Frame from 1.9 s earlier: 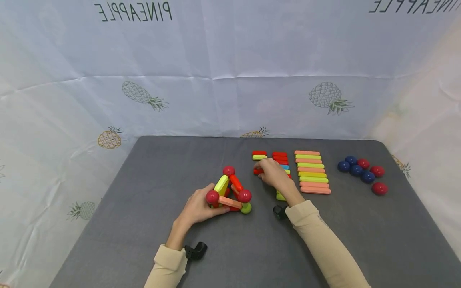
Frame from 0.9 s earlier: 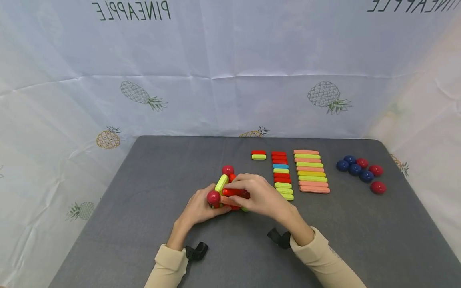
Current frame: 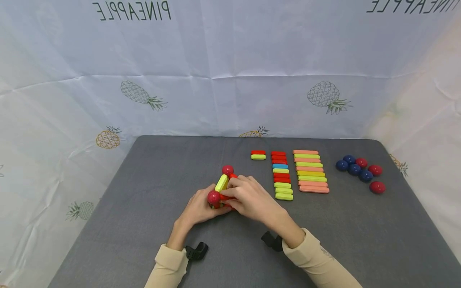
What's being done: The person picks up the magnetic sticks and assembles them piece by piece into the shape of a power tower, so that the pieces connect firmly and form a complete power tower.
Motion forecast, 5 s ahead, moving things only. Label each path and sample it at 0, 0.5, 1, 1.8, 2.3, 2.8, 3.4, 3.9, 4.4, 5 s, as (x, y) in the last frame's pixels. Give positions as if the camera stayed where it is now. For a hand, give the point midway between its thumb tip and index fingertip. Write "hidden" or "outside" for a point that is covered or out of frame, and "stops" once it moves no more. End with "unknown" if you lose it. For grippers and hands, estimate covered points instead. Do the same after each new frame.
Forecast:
magnetic stick-and-ball tower: (223, 190) (232, 200) (232, 202) (231, 196) (231, 195) (231, 195) (230, 194) (230, 194) (229, 185) (232, 191)
short red magnetic stick: (226, 198) (234, 201) (235, 202) (240, 188) (239, 185) (239, 185) (239, 185) (239, 185) (235, 175) (234, 177)
short yellow-green magnetic stick: (258, 157) (258, 157) (257, 164) (248, 150) (232, 161) (231, 164) (232, 163) (232, 163) (223, 157) (218, 164)
short red magnetic stick: (258, 152) (258, 152) (258, 152) (258, 152) (258, 152) (258, 152) (258, 152) (254, 153) (253, 163) (249, 156)
left hand: (225, 205) (221, 222) (221, 205) (228, 206) (227, 205) (227, 205) (227, 205) (227, 205) (227, 201) (221, 198)
right hand: (222, 200) (250, 160) (254, 164) (244, 152) (229, 163) (228, 167) (235, 167) (254, 156) (251, 163) (247, 159)

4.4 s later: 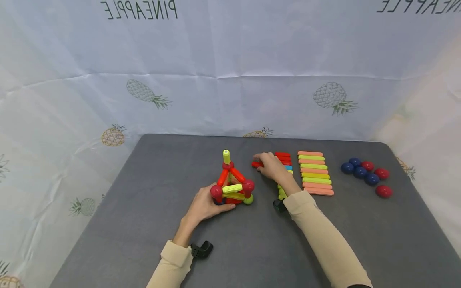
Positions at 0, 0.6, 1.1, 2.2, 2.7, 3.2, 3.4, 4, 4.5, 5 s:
short yellow-green magnetic stick: (227, 157) (222, 164) (218, 168) (219, 176) (219, 177) stops
short red magnetic stick: (257, 164) (254, 157) (254, 166) (247, 161) (244, 158) (240, 157) stops
short yellow-green magnetic stick: (285, 198) (285, 198) (285, 198) (285, 198) (285, 198) (287, 199) (287, 199) (273, 182) (253, 182) (253, 181)
right hand: (255, 164) (251, 160) (252, 169) (251, 159) (278, 197) (284, 205) (285, 204) (270, 186) (250, 185) (251, 186)

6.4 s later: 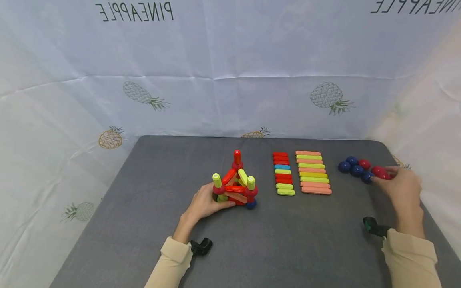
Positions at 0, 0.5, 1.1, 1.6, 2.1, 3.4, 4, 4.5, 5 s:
red magnetic ball: (384, 175) (311, 126) (237, 148) stops
red magnetic ball: (376, 171) (376, 171) (376, 171) (376, 171) (376, 171) (380, 172) (383, 157) (353, 142) (296, 149)
dark blue magnetic ball: (367, 177) (367, 177) (367, 177) (367, 177) (367, 177) (370, 181) (373, 187) stops
right hand: (383, 176) (308, 126) (233, 148) (231, 151) (238, 147) (384, 171) (385, 153) (354, 139) (295, 150)

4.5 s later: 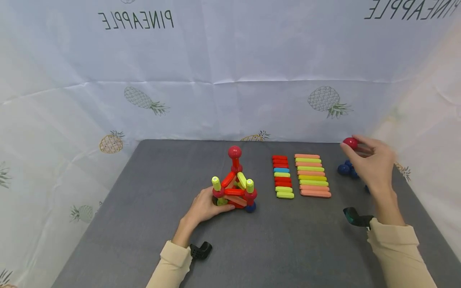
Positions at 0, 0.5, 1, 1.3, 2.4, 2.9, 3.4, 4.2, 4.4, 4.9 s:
magnetic stick-and-ball tower: (234, 188) (235, 189) (235, 189) (235, 189) (234, 189) (234, 187) (234, 188) (236, 187) (236, 187) (225, 189)
red magnetic ball: (350, 144) (294, 151) (254, 173) stops
red magnetic ball: (363, 166) (363, 166) (363, 166) (363, 166) hidden (364, 166) (344, 157) (292, 134) (245, 154) (211, 173)
right hand: (351, 140) (293, 152) (251, 177) (247, 182) (360, 156) (374, 166) unknown

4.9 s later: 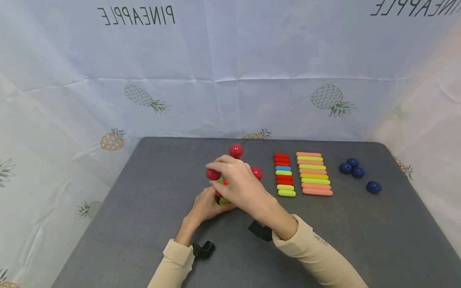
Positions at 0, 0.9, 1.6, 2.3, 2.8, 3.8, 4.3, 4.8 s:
magnetic stick-and-ball tower: (226, 188) (230, 185) (237, 183) (238, 183) (237, 183) (236, 179) stops
long peach magnetic stick: (318, 192) (318, 192) (315, 191) (314, 194) (292, 183) (231, 186) (231, 183) (235, 180)
left hand: (231, 201) (225, 197) (221, 190) stops
right hand: (207, 177) (223, 174) (312, 194) (314, 197) (288, 190) (227, 191) (228, 187) (232, 193)

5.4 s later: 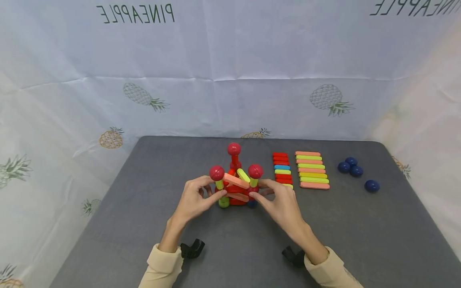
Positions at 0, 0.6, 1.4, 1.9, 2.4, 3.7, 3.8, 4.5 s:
short red magnetic stick: (230, 174) (229, 188) (234, 192) (237, 188) (237, 188) hidden hidden hidden
short yellow-green magnetic stick: (220, 185) (241, 195) (250, 190) (252, 183) stops
short red magnetic stick: (235, 159) (219, 172) (217, 182) stops
short yellow-green magnetic stick: (254, 183) (249, 163) (240, 161) (235, 157) stops
red magnetic ball: (233, 150) (219, 161) (215, 171) stops
red magnetic ball: (255, 171) (250, 152) (239, 149) (233, 146) stops
red magnetic ball: (217, 174) (240, 183) (249, 180) (252, 172) stops
long peach magnetic stick: (236, 181) (246, 175) (243, 171) stops
long peach magnetic stick: (315, 186) (315, 186) (309, 183) (308, 186) (274, 175) (231, 185) (232, 184) (242, 175)
left hand: (223, 193) (218, 188) (228, 188) (225, 185) stops
right hand: (254, 192) (275, 177) (312, 191) (309, 190) (272, 182) (228, 187) (228, 187) (235, 193)

